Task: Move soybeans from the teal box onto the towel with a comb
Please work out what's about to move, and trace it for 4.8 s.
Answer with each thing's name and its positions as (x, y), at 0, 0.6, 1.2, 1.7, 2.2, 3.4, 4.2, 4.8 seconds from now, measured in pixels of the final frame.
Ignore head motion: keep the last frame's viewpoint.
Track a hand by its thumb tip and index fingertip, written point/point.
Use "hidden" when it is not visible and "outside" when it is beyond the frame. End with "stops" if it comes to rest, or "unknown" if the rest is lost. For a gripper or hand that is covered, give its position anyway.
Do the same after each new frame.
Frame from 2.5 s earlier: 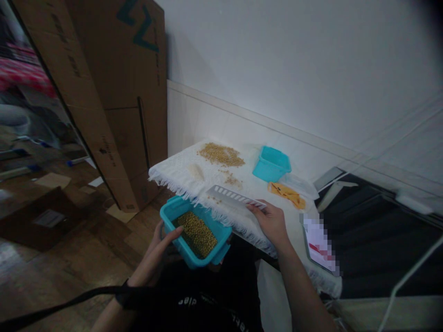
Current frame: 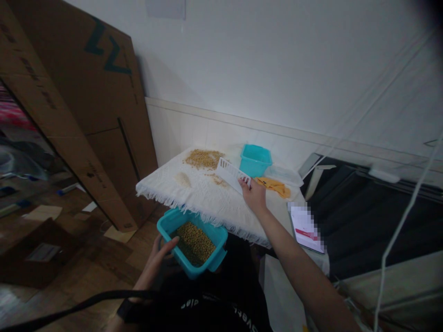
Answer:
white plastic comb: (233, 175) (229, 179) (227, 181) (228, 180) (226, 182) (225, 184) (223, 185) (221, 188)
right hand: (240, 180)/(242, 186) (237, 182)/(240, 189) (235, 184)/(240, 192) (235, 184)/(241, 192) (235, 185)/(239, 193) (236, 182)/(239, 187) (234, 184)/(236, 189) (232, 190)/(233, 194)

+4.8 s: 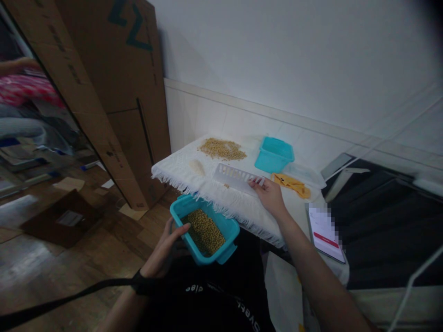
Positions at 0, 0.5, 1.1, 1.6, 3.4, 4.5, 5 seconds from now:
white plastic comb: (238, 179) (235, 190) (228, 213) (240, 177) (235, 197) (239, 171) (237, 174)
right hand: (250, 182)/(250, 186) (249, 196)/(243, 193) (247, 220)/(237, 214) (251, 182)/(249, 182) (249, 200)/(245, 198) (247, 175)/(249, 181) (246, 178)/(247, 181)

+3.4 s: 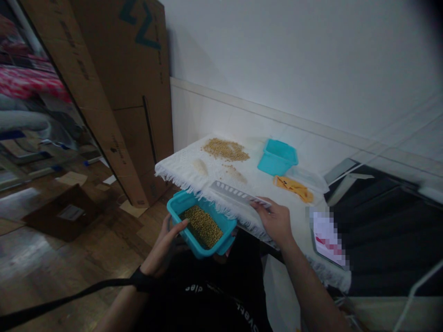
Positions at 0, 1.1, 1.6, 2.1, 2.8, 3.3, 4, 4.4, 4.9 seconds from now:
teal plastic box with soybeans: (202, 224) (202, 225) (202, 225) (201, 224) (200, 224) (200, 224) (196, 221) stops
white plastic comb: (239, 198) (243, 172) (242, 176) (237, 182) (243, 162) stops
right hand: (253, 202)/(249, 199) (251, 176)/(253, 182) (250, 180)/(250, 183) (249, 186)/(247, 185) (252, 163)/(253, 167) (251, 161)/(251, 163) stops

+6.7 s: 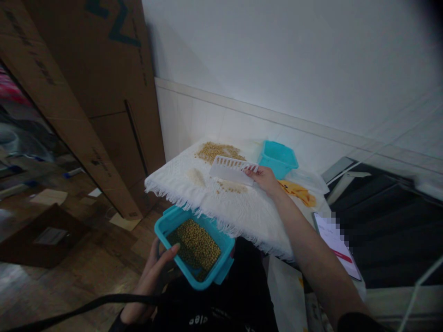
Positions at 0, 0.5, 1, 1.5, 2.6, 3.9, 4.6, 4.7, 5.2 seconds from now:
white plastic comb: (233, 171) (237, 177) (237, 178) (263, 187) (269, 194) (273, 205) (274, 210) (275, 209) (274, 213)
right hand: (245, 171)/(244, 172) (250, 177)/(247, 176) (252, 177)/(249, 177) (276, 191)/(275, 191) (282, 200)/(280, 200) (288, 216)/(287, 218) (287, 220)/(286, 223) (287, 220)/(287, 223) (287, 224)/(289, 231)

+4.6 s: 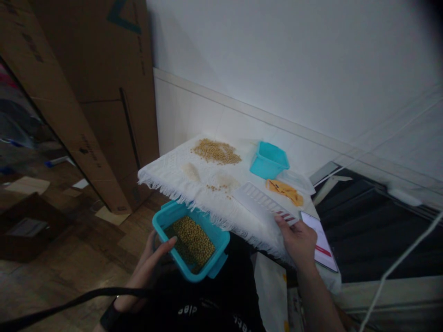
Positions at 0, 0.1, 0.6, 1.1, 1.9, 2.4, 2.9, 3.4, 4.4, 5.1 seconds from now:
white plastic comb: (264, 206) (266, 205) (265, 208) (260, 204) (252, 204) (244, 206) (240, 224) (245, 194) (241, 192) (231, 212)
left hand: (175, 237)/(168, 221) (176, 237)/(166, 222) (177, 236)/(166, 223) (178, 237)/(168, 222) (181, 237)/(171, 225) (180, 237)/(171, 224) (176, 237)/(164, 222) (176, 235)/(161, 222) (173, 233)/(160, 222) (170, 232)/(158, 220)
right hand: (276, 215)/(275, 218) (277, 215)/(276, 218) (276, 219)/(277, 226) (271, 213)/(270, 217) (264, 209)/(261, 208) (257, 211)/(253, 209) (253, 227)/(247, 225) (256, 201)/(256, 206) (253, 203)/(252, 206) (246, 217)/(241, 216)

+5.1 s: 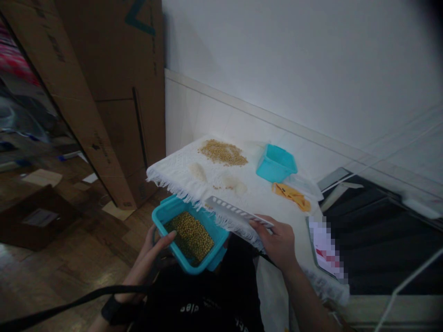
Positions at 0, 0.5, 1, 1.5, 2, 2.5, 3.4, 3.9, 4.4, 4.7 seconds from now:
white plastic comb: (237, 214) (245, 192) (240, 192) (236, 213) (257, 196) (253, 197) (238, 211) (263, 190) (242, 175) (228, 170)
right hand: (252, 220)/(247, 219) (255, 199)/(254, 203) (252, 200)/(250, 201) (252, 220)/(247, 217) (267, 204)/(267, 205) (263, 206)/(263, 208) (251, 219)/(247, 216) (270, 204)/(270, 204) (246, 186)/(245, 187) (231, 181)/(231, 180)

